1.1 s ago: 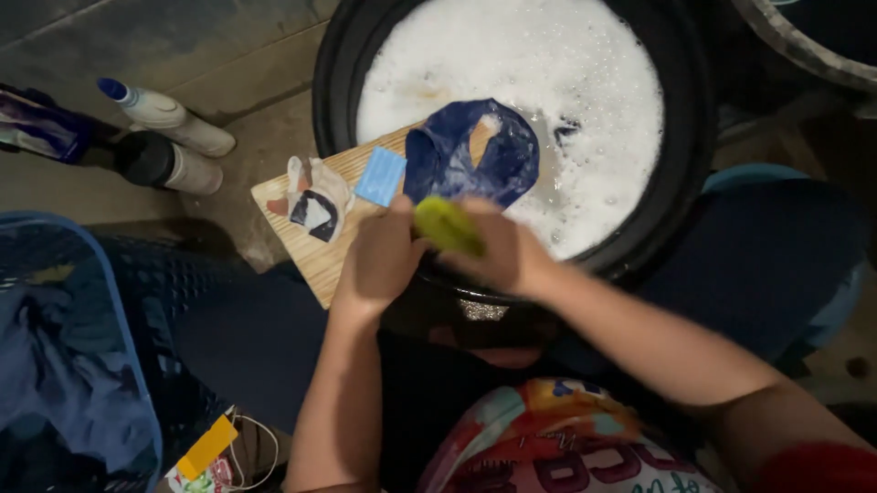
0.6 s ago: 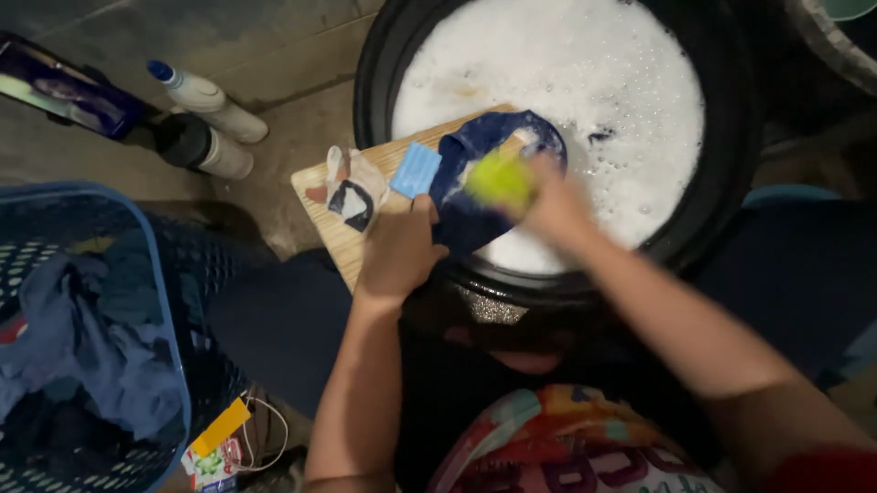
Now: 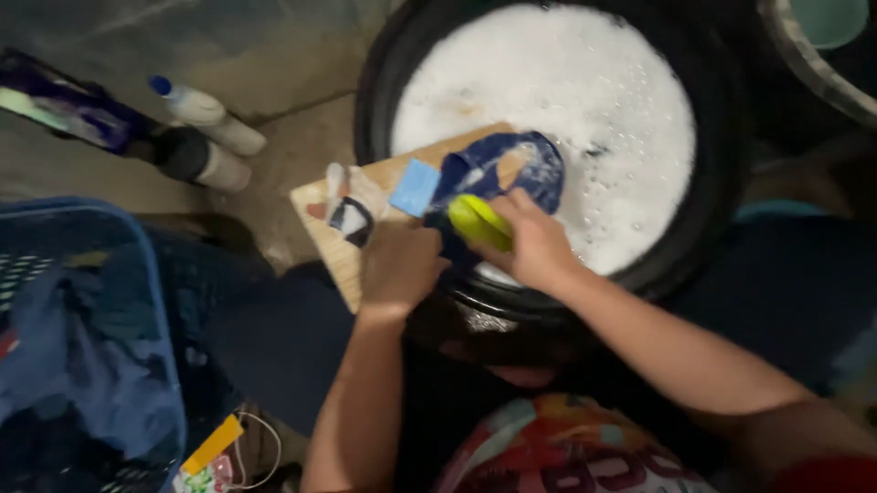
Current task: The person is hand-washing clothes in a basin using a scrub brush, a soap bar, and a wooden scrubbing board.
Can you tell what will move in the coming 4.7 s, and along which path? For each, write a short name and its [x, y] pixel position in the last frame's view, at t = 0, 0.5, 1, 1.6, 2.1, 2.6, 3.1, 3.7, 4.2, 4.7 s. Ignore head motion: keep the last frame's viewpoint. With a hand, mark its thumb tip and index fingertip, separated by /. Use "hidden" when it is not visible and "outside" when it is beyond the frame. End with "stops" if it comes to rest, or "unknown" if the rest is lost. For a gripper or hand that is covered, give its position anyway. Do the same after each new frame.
yellow-green scrub brush: [478, 222] [582, 164] [519, 153] [495, 171] [599, 129] stops
small navy blue garment: [496, 185] [479, 193] [474, 208] [474, 219] [551, 231] [600, 201] [666, 169] [613, 145] [874, 232] hidden
left hand: [446, 263]/[430, 251] [465, 247]/[446, 237] [435, 273]/[418, 266] [443, 279]/[427, 270] [548, 282]/[541, 270] [619, 240]/[582, 175] [699, 188]/[691, 140] [648, 120]/[650, 127] outside [559, 270]/[558, 253]
right hand: [486, 225]/[508, 182] [570, 165]/[594, 145] [487, 189]/[511, 152] [489, 196]/[517, 161] [580, 254]/[555, 236] [610, 215]/[601, 189] [633, 219]/[622, 169] [598, 185]/[602, 160] outside [617, 254]/[603, 232]

